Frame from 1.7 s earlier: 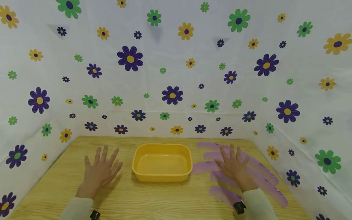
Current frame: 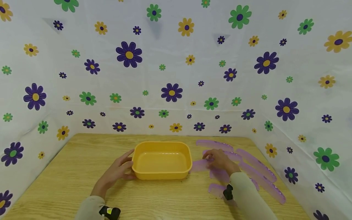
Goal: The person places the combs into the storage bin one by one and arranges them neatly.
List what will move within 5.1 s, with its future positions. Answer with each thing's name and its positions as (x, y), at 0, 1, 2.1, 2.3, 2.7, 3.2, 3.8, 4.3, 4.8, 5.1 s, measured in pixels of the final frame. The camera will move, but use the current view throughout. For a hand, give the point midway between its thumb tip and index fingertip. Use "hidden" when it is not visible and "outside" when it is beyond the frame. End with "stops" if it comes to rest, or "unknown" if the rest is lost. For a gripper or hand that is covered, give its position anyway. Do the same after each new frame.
translucent purple comb: (211, 165) (214, 153) (188, 149) (183, 149) (176, 150) (167, 154) (161, 160) (160, 166) stops
right hand: (205, 161) (213, 146) (189, 142) (185, 142) (178, 143) (171, 147) (163, 153) (162, 158) stops

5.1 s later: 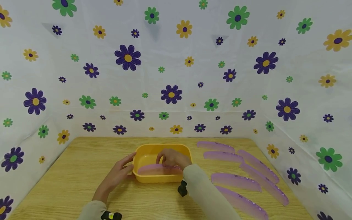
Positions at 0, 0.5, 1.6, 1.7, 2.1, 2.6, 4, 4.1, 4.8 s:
right hand: (163, 163) (163, 164) (165, 161) (167, 160) (181, 158) (198, 163) (221, 168) (222, 168) (227, 169)

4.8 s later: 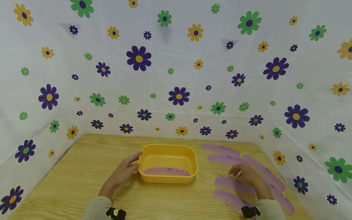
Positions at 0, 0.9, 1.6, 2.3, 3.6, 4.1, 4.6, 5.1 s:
translucent purple comb: (239, 186) (240, 186) (240, 183) (238, 182) (232, 168) (223, 163) (216, 160) (210, 158)
right hand: (232, 174) (232, 178) (233, 176) (231, 173) (225, 160) (217, 153) (210, 150) (204, 150)

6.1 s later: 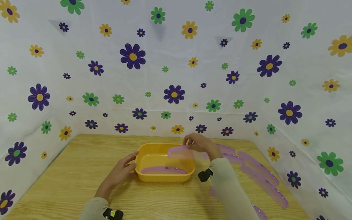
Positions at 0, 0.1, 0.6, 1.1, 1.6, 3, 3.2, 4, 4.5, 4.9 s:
translucent purple comb: (189, 153) (188, 153) (183, 152) (178, 153) (174, 153) (164, 157) (164, 157) stops
right hand: (187, 146) (186, 145) (181, 145) (176, 145) (173, 146) (164, 149) (164, 149) stops

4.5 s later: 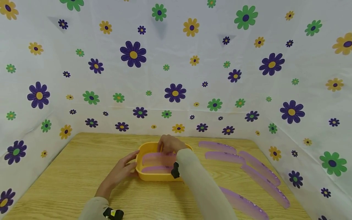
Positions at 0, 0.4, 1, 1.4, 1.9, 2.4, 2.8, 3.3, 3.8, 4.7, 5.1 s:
right hand: (163, 151) (163, 151) (164, 152) (164, 151) (173, 152) (192, 154) (208, 161) (222, 172) (225, 181) (227, 189) (228, 189)

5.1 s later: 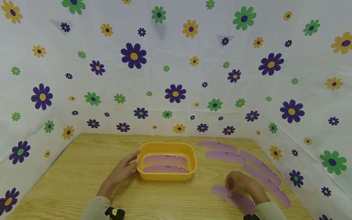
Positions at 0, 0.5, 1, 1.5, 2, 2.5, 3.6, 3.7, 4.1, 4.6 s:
translucent purple comb: (239, 200) (234, 192) (229, 187) (226, 182) (223, 180) (219, 176) (208, 168) (206, 168) (200, 164) (192, 161)
right hand: (228, 189) (228, 179) (223, 176) (219, 172) (216, 170) (212, 165) (201, 158) (199, 157) (193, 154) (186, 152)

